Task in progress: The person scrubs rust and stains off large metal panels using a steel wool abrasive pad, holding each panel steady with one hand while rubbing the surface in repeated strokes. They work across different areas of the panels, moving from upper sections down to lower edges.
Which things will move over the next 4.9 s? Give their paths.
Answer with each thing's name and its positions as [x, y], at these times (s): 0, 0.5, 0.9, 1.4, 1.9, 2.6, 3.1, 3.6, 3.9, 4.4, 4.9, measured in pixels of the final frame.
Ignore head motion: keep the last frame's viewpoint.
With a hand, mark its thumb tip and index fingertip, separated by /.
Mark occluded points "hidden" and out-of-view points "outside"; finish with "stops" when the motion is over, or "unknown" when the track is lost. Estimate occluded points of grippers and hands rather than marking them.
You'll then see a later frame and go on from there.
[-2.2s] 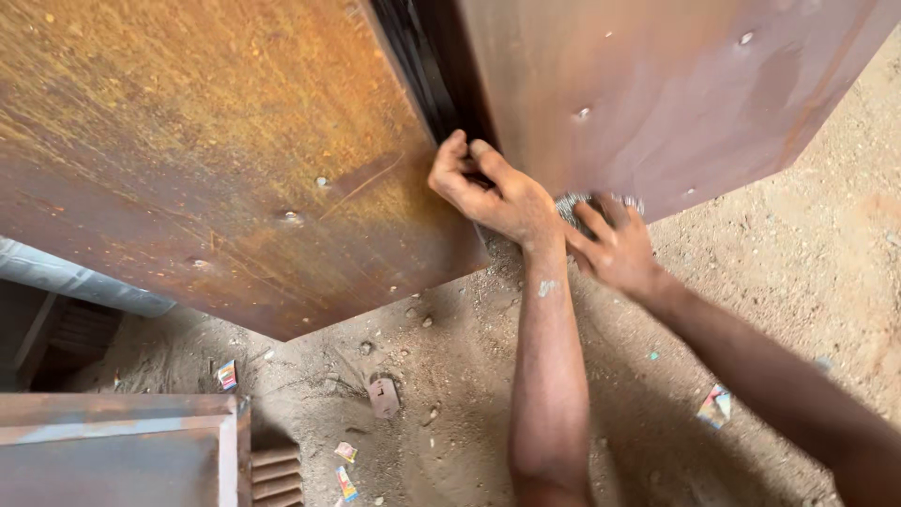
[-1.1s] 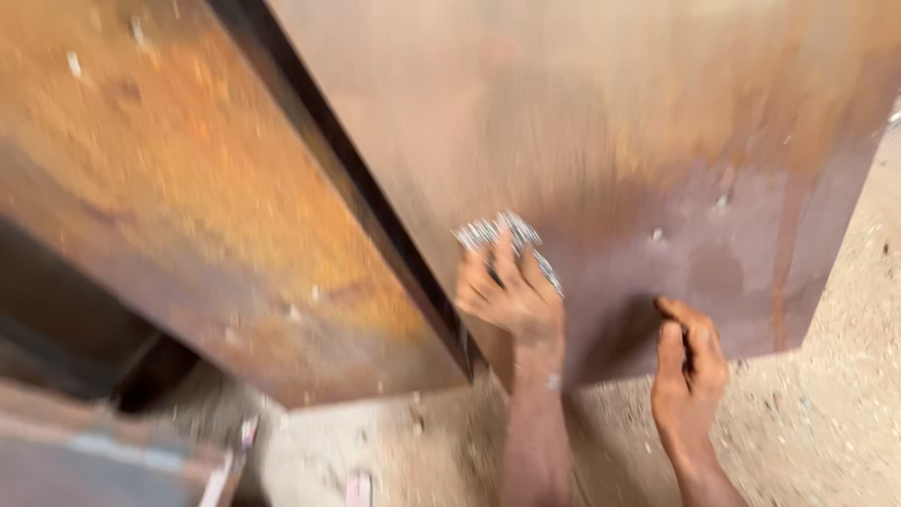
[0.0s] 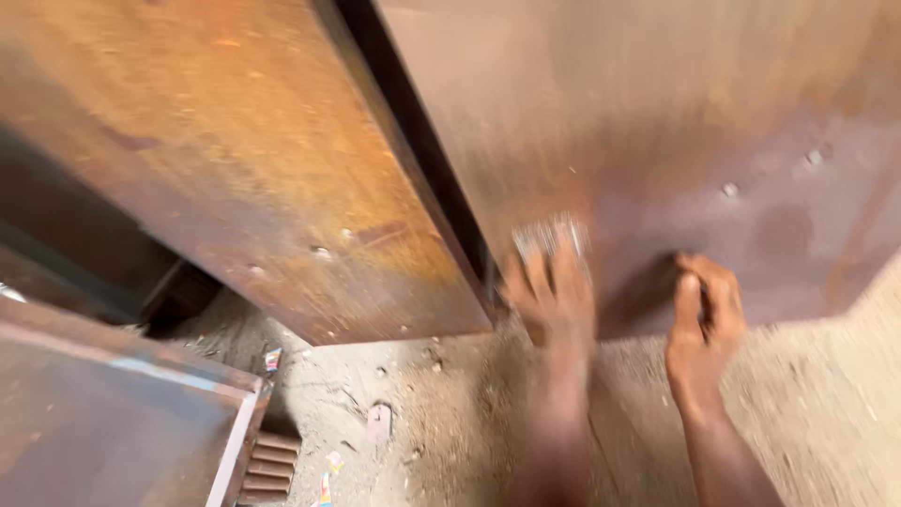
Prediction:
silver steel wool pad: [550, 244] [549, 268] [541, 238] [550, 229] [540, 229] [510, 174] [545, 229] [544, 258] [534, 267] [527, 253] [538, 274]
left hand: [560, 241]/[558, 226] [554, 226]/[551, 214] [553, 227]/[547, 225] [568, 230]/[562, 226] [555, 230]/[538, 228] [532, 215]/[521, 211] [563, 261]/[558, 258] [558, 275]/[554, 270] [541, 283]/[536, 276] [539, 281]/[533, 274] [548, 293]/[537, 283]
right hand: [685, 279]/[679, 266] [670, 290]/[664, 277] [669, 279]/[664, 269] [670, 292]/[664, 280] [689, 290]/[681, 283] [666, 181]/[667, 159] [631, 234]/[629, 213] [631, 239]/[624, 221] [630, 240]/[623, 222] [629, 244]/[623, 223] [626, 250]/[617, 233]

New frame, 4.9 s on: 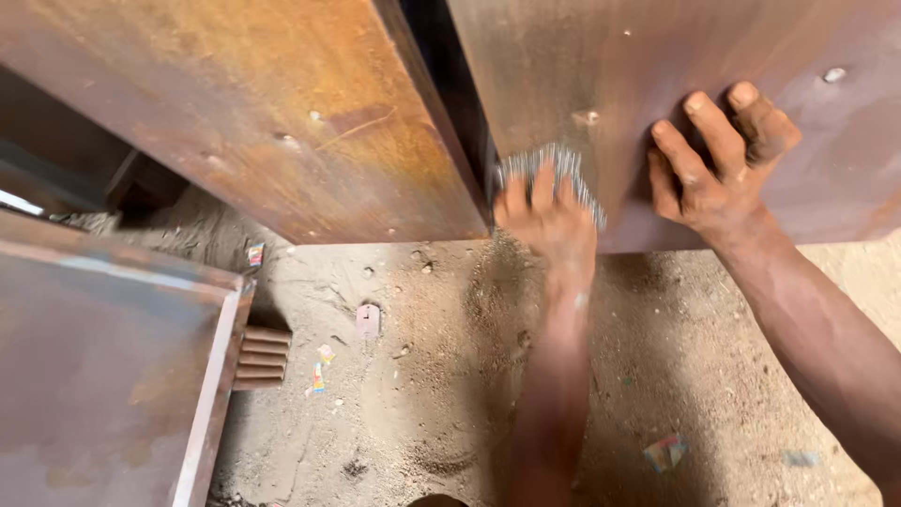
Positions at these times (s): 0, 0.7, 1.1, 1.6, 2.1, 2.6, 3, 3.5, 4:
silver steel wool pad: [549, 176] [542, 206] [552, 238] [543, 203] [514, 143] [584, 246] [630, 258] [568, 247] [620, 254]
left hand: [558, 198]/[547, 187] [534, 188]/[510, 182] [528, 204]/[506, 200] [523, 200]/[499, 197] [527, 167]/[502, 154] [520, 248]/[515, 246] [544, 255]/[539, 251] [540, 247]/[529, 243] [563, 234]/[548, 233]
right hand: [660, 152]/[657, 130] [648, 138]/[648, 123] [647, 140]/[642, 132] [644, 140]/[643, 131] [643, 159]/[639, 147] [648, 159]/[648, 136] [643, 157]/[638, 144] [639, 150]/[630, 139] [637, 153]/[629, 139]

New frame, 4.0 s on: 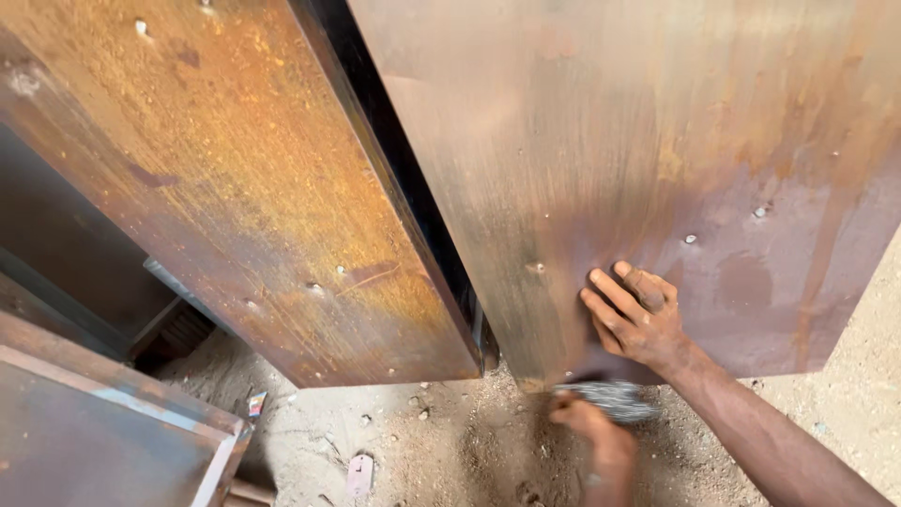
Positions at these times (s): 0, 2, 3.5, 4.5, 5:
silver steel wool pad: [608, 400] outside [626, 125] outside outside
left hand: [552, 380]/[539, 380] outside [677, 145]/[707, 124] outside outside
right hand: [597, 305]/[585, 294] [701, 151]/[733, 110] [783, 171]/[828, 130] [898, 178]/outside outside

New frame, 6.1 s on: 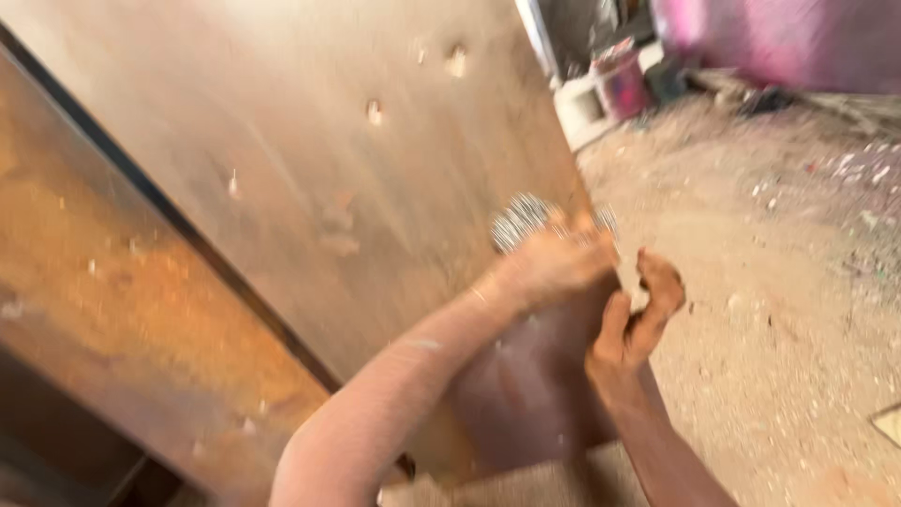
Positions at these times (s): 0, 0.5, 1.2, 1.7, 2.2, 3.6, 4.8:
silver steel wool pad: [545, 228] [515, 171] [573, 278] [567, 394] [575, 358] [537, 406] [542, 343]
left hand: [592, 261]/[613, 233] [576, 196]/[574, 162] [538, 326]/[539, 288] [422, 364]/[408, 344] [462, 369]/[435, 349] [464, 366]/[448, 351] [457, 364]/[448, 350]
right hand: [624, 290]/[649, 262] [656, 285]/[681, 263] [573, 303]/[592, 285] [556, 396]/[566, 374] [561, 351]/[570, 334] [533, 389]/[534, 357] [546, 361]/[543, 340]

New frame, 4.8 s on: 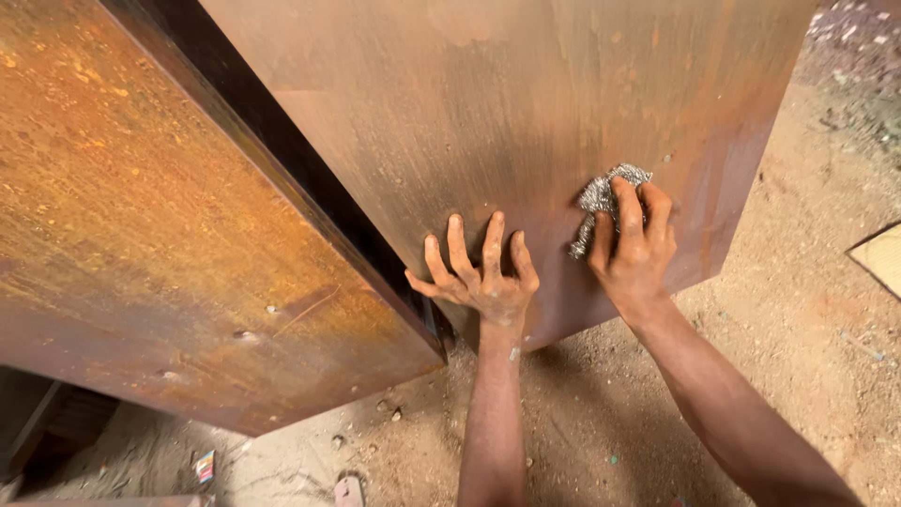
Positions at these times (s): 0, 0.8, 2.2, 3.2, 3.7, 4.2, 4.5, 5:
silver steel wool pad: [611, 200] [566, 109] [600, 83] [488, 103] [527, 67] [643, 74] [689, 74] [691, 20]
left hand: [515, 232]/[499, 216] [488, 239]/[492, 218] [475, 248]/[481, 227] [458, 297]/[438, 252] [479, 259]/[463, 236] [496, 231]/[466, 211] [516, 229]/[481, 205] [529, 236]/[488, 210]
right hand: [609, 220]/[621, 195] [563, 177]/[570, 139] [582, 121]/[603, 81] [468, 162]/[477, 125] [523, 164]/[496, 134] [653, 111]/[669, 63] [666, 113]/[693, 72] [662, 100]/[684, 45]

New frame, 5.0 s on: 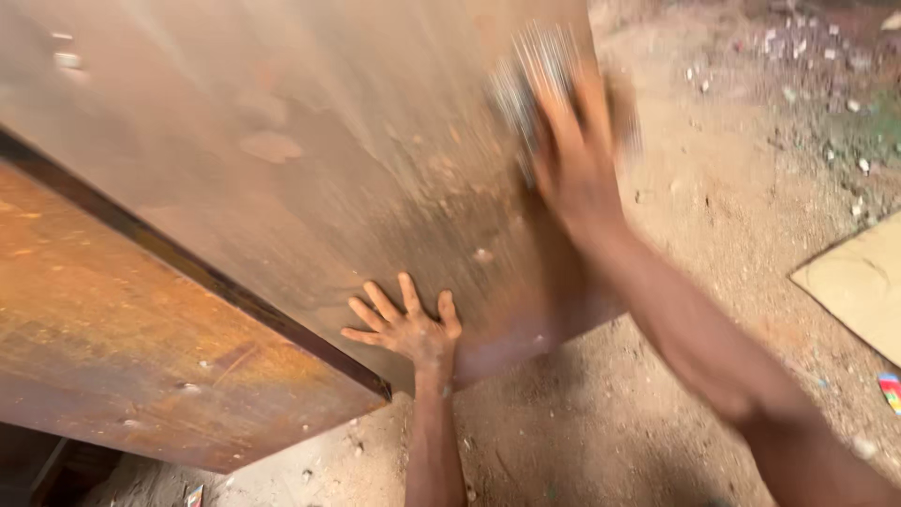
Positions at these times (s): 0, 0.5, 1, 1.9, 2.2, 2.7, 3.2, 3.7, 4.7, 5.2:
silver steel wool pad: [559, 92] [547, 79] [562, 94] [550, 96] [584, 248] [555, 228] [575, 203] [567, 252] [575, 152] [562, 208]
left hand: [446, 285]/[400, 267] [446, 292]/[401, 275] [446, 304]/[406, 288] [449, 298]/[411, 281] [455, 298]/[420, 277] [464, 290]/[430, 269] [468, 289]/[439, 267] [466, 282]/[439, 263] [464, 284]/[443, 264] [465, 278]/[446, 258]
right hand: [552, 158]/[552, 115] [573, 122]/[573, 93] [610, 149]/[609, 123] [592, 106]/[600, 79] [565, 251]/[571, 215] [541, 263]/[535, 222] [562, 242]/[552, 212] [548, 267]/[517, 253] [571, 185]/[540, 164] [568, 207]/[519, 203]

